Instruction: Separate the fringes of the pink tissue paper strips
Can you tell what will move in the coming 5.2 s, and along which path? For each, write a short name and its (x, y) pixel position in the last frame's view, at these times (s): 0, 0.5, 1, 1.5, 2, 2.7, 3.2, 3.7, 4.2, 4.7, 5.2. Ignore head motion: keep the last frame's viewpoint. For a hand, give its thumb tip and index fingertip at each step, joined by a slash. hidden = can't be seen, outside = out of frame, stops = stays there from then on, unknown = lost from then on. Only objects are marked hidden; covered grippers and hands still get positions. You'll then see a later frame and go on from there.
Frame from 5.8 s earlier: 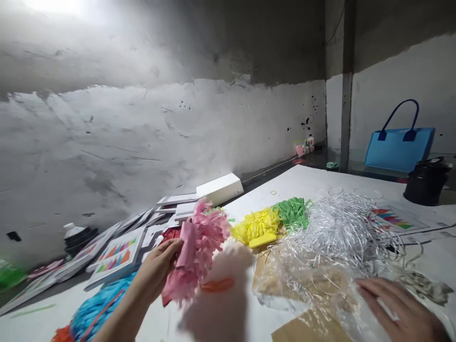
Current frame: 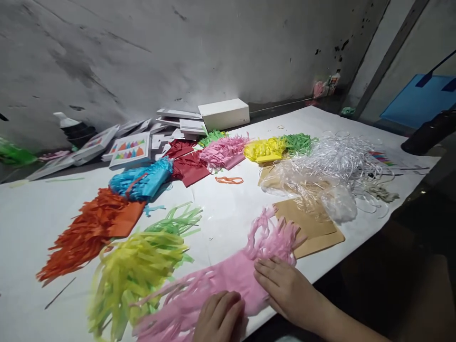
pink fringed tissue strip (first): (229, 280) (229, 284) (231, 278) (234, 265) (232, 267) (234, 269) (233, 270) (236, 279) (237, 277) (235, 278) (240, 278)
right hand: (262, 293)/(251, 277) (264, 299)/(258, 299) (255, 279)/(252, 285) (251, 249)/(249, 252) (243, 273)/(240, 277) (251, 256)/(252, 261) (243, 271)/(246, 280) (252, 279)/(247, 277) (258, 270)/(255, 277) (242, 279)/(247, 289) (255, 274)/(256, 284)

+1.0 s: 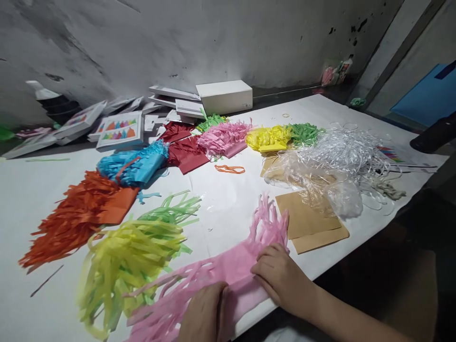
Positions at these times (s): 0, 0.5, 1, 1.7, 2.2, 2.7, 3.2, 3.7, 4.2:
pink fringed tissue strip (first): (232, 271) (234, 257) (233, 259) (234, 261) (233, 263) (236, 272) (237, 269) (235, 271) (241, 272)
right hand: (256, 272)/(253, 279) (252, 242)/(250, 245) (244, 267)/(241, 270) (252, 248)/(253, 253) (243, 264)/(246, 273) (253, 273)/(247, 270) (259, 263)/(256, 270) (243, 272)/(247, 282) (257, 268)/(257, 278)

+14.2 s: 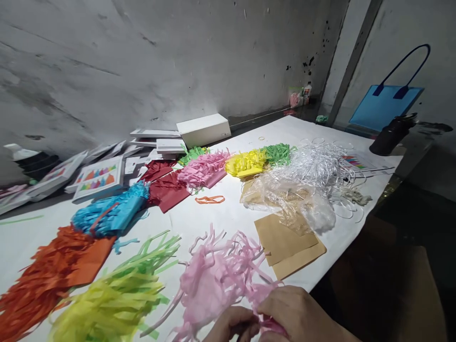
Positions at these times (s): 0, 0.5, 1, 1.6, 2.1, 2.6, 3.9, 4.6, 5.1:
pink fringed tissue strip (first): (267, 328) outside outside stops
pink fringed tissue strip (second): (215, 283) (215, 283) (204, 294) (230, 279) (234, 291) (228, 291) (231, 287) (229, 297) (227, 302)
right hand: (255, 327)/(263, 327) outside (225, 303)/(219, 308) (298, 249)/(287, 242) (248, 305)/(240, 308) (248, 312)/(237, 311) (238, 302)/(240, 305) (244, 279)/(246, 288) (234, 304)/(237, 308)

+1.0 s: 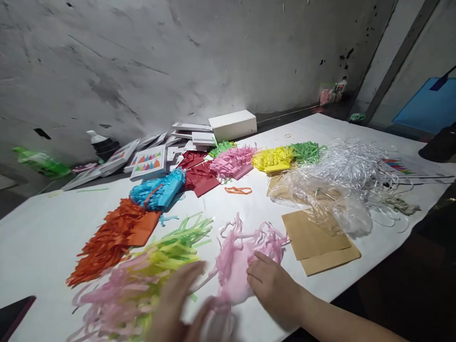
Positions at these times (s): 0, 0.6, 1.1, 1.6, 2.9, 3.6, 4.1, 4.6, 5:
pink fringed tissue strip (second): (237, 271) (259, 263) (263, 274) (259, 273) (261, 270) (259, 280) stops
left hand: (207, 296)/(201, 268) (240, 295)/(255, 287) (252, 288)/(257, 278) (259, 313)/(266, 298) (252, 286)/(259, 280) (244, 282)/(245, 289) (248, 286)/(256, 287) (246, 290)/(249, 295) (246, 284)/(253, 288)
right hand: (254, 283)/(248, 287) (329, 247)/(317, 238) (277, 290)/(268, 291) (280, 294)/(267, 292) (268, 285)/(269, 289) (272, 266)/(273, 274) (263, 286)/(266, 290) (279, 272)/(280, 280) (269, 283)/(267, 293)

